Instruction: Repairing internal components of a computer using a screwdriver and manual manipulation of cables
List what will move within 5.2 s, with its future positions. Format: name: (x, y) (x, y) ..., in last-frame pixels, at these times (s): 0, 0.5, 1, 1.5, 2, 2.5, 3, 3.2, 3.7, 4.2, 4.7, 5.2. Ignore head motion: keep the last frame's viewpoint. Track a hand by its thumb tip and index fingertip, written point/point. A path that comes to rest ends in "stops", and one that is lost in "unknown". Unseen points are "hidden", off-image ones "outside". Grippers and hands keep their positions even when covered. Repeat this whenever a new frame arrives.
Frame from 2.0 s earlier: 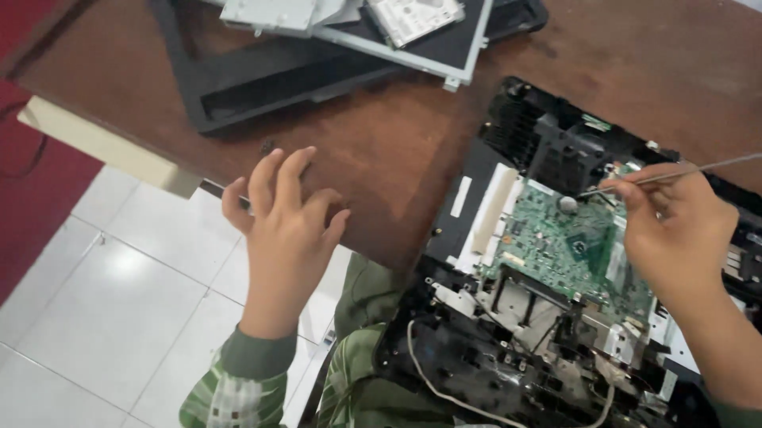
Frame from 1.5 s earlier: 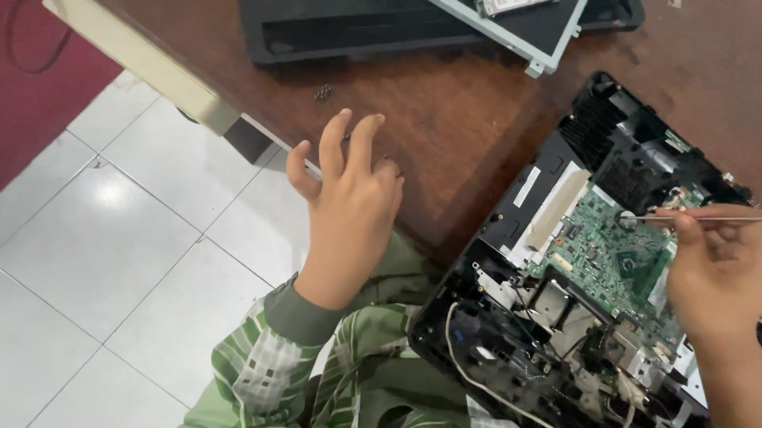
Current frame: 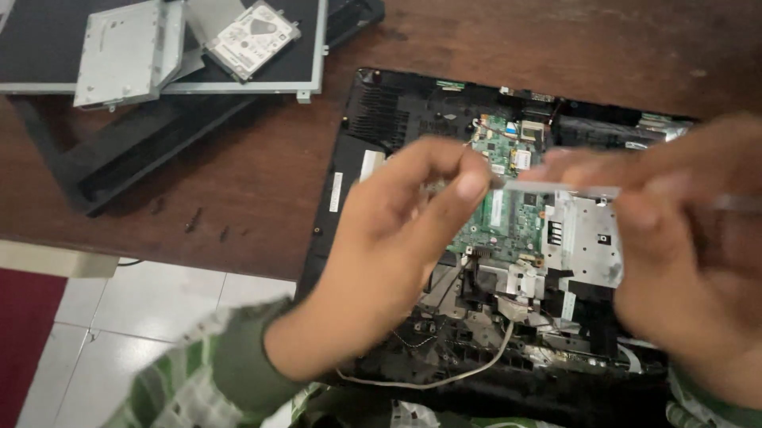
orange-handled screwdriver: (643, 195) outside (560, 14) (543, 10) (539, 28) (538, 15) (543, 16) (545, 19) (542, 15) (548, 16) (533, 27) (532, 33)
small screw: (494, 182) (514, 96) hidden hidden hidden hidden hidden hidden hidden hidden hidden hidden
left hand: (474, 178)/(487, 188) (505, 92)/(509, 95) (458, 117)/(479, 116) (453, 113)/(476, 115) (478, 111)/(478, 104) (480, 110)/(482, 104) (478, 107)/(480, 107) (478, 108)/(479, 107) (481, 105)/(482, 106) (480, 103)/(480, 105) (480, 109)/(479, 108) (480, 112)/(480, 108)
right hand: (632, 186)/(630, 193) (547, 54)/(560, 53) (498, 86)/(507, 84) (494, 86)/(506, 88) (493, 88)/(501, 88) (497, 80)/(507, 77) (497, 79)/(505, 71) (505, 69)/(498, 71) (507, 67)/(504, 72) (502, 68)/(507, 79) (500, 72)/(502, 80) (498, 78)/(515, 82)

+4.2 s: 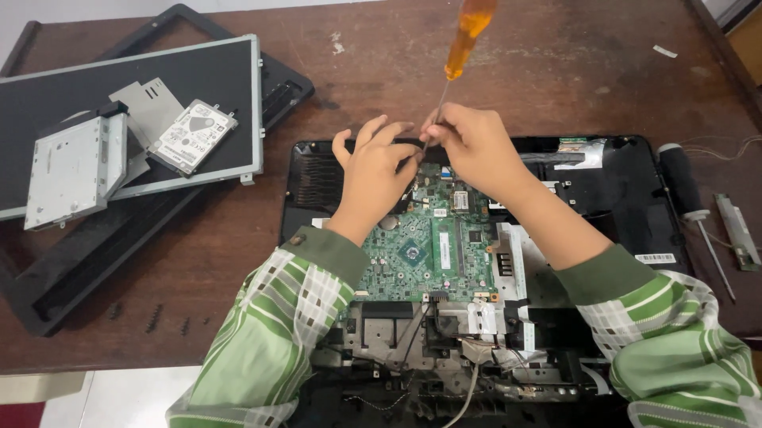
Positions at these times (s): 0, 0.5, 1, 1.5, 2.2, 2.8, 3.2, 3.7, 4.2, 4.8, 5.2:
orange-handled screwdriver: (450, 78) (440, 89) (442, 92) (441, 99) (442, 134) (325, 258) (350, 261) (335, 332) (326, 330) (558, 157) (702, 99)
small screw: hidden hidden hidden hidden hidden hidden hidden (186, 357) (202, 355) (407, 219) (487, 130)
left hand: (415, 156)/(417, 157) (417, 161)/(417, 159) (418, 163)/(418, 159) (416, 160)/(416, 158) outside (173, 336)/(178, 353) (185, 330)/(193, 341) (169, 365)/(191, 366) (184, 359)/(206, 361) (372, 222)/(408, 215) (473, 131)/(483, 132)
right hand: (422, 127)/(430, 135) (421, 131)/(426, 137) (423, 135)/(439, 135) (422, 140)/(432, 142) (365, 180)/(369, 189) (271, 308)/(268, 311) (299, 307)/(298, 311) (304, 336)/(290, 326) (285, 342)/(276, 336) (636, 148)/(569, 133) (654, 107)/(606, 98)

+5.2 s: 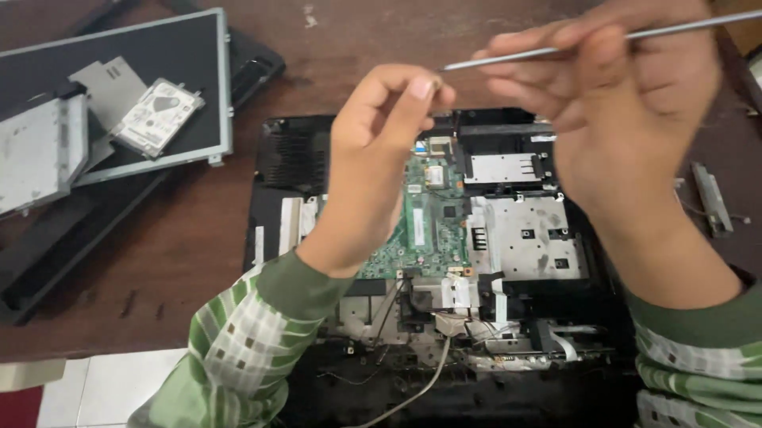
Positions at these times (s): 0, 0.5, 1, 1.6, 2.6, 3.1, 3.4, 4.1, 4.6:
orange-handled screwdriver: (649, 33) (560, 71) (570, 65) (513, 67) (490, 127) (497, 126) (492, 128) (474, 128) (476, 129)
small screw: (437, 82) (409, 98) (429, 108) (457, 156) (463, 182) (461, 183) (457, 182) hidden hidden
left hand: (422, 83)/(434, 85) (394, 102)/(412, 102) (414, 115)/(427, 107) (430, 172)/(458, 159) (429, 192)/(460, 194) (444, 190)/(457, 190) (448, 190)/(454, 192) (440, 192)/(457, 189) (439, 191)/(458, 188)
right hand: (598, 43)/(557, 41) (520, 74)/(508, 71) (535, 76)/(514, 74) (491, 93)/(486, 106) (479, 142)/(476, 152) (477, 147)/(478, 149) (471, 147)/(478, 155) (469, 144)/(468, 144) (474, 143)/(461, 149)

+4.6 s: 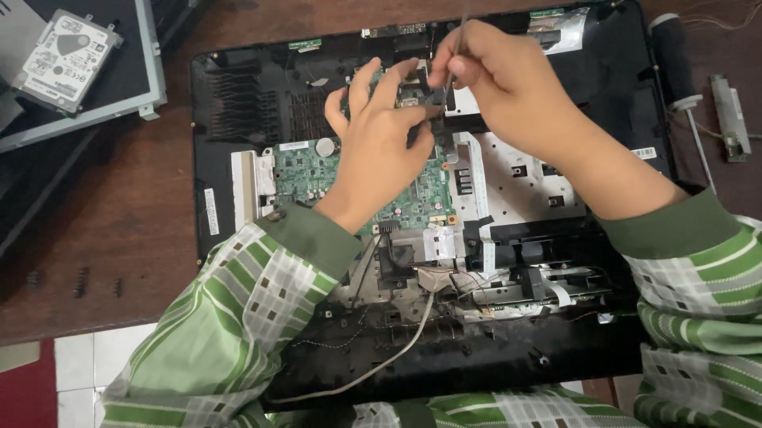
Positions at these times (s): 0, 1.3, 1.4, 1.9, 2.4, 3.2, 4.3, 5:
orange-handled screwdriver: (458, 42) (485, 18) (479, 13) outside outside outside outside (551, 61)
left hand: (419, 128)/(441, 122) (396, 94)/(409, 80) (363, 61)/(367, 31) (365, 48)/(355, 43) (358, 46)/(353, 43) (377, 59)/(372, 19) (412, 80)/(436, 53) (416, 83)/(434, 64)
right hand: (456, 60)/(441, 71) (428, 83)/(472, 69) (431, 82)/(470, 71) (445, 64)/(477, 52) (446, 66)/(475, 56) (455, 56)/(478, 55) outside/(511, 6) (505, 22)/(484, 7)

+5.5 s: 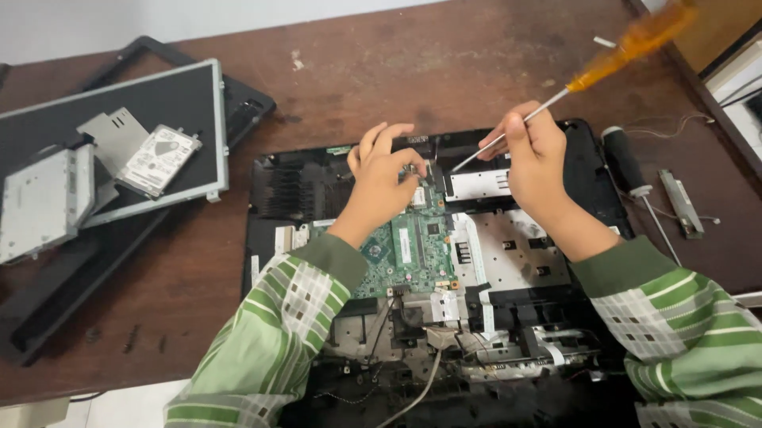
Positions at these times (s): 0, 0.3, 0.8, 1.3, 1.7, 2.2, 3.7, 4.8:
orange-handled screwdriver: (569, 89) (511, 111) (506, 116) (507, 119) (481, 125) (465, 120) (465, 90) (441, 175)
left hand: (410, 177)/(420, 178) (408, 179)/(426, 181) (411, 180)/(428, 178) (411, 181)/(428, 177) (411, 182)/(429, 174) (409, 178)/(426, 177) (137, 369)/(134, 358) (128, 367)/(139, 365)
right hand: (515, 116)/(500, 133) (468, 143)/(465, 165) (464, 149)/(462, 169) (463, 151)/(460, 171) (443, 168)/(456, 176) (437, 160)/(456, 172) (440, 158)/(448, 159) (430, 172)/(435, 191)

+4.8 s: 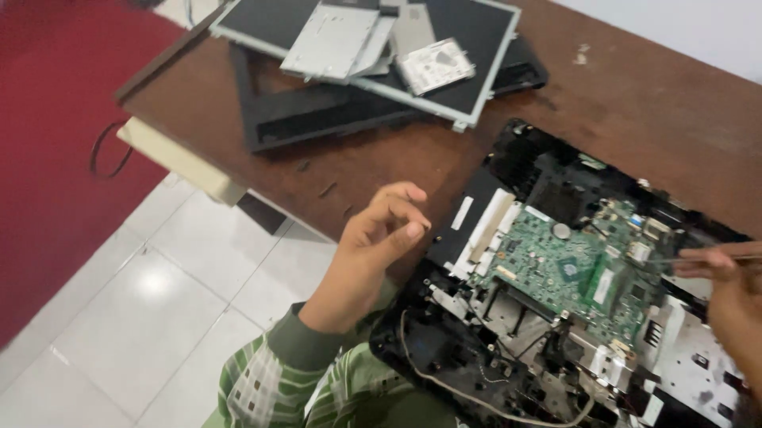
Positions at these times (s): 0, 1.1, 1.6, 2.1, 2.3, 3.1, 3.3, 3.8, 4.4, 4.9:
orange-handled screwdriver: (720, 258) outside outside outside outside outside outside outside outside outside
open black computer chassis with motherboard: (595, 309) (595, 309) (595, 309) (595, 309) (595, 309) (595, 309) (595, 309) (595, 309) (613, 334) (587, 351)
small screw: (426, 226) (662, 308) (668, 311) (670, 307) (664, 306) (710, 299) (748, 281) outside outside (745, 243)
left hand: (421, 226)/(423, 230) (655, 298)/(657, 309) (664, 299)/(664, 310) (662, 297)/(663, 306) (657, 300)/(657, 304) (643, 270)/(657, 257) (718, 230)/(721, 228) outside (663, 184)/(619, 180) (620, 204)/(586, 198)
right hand: (716, 247)/(688, 265) outside outside outside outside outside outside outside outside outside

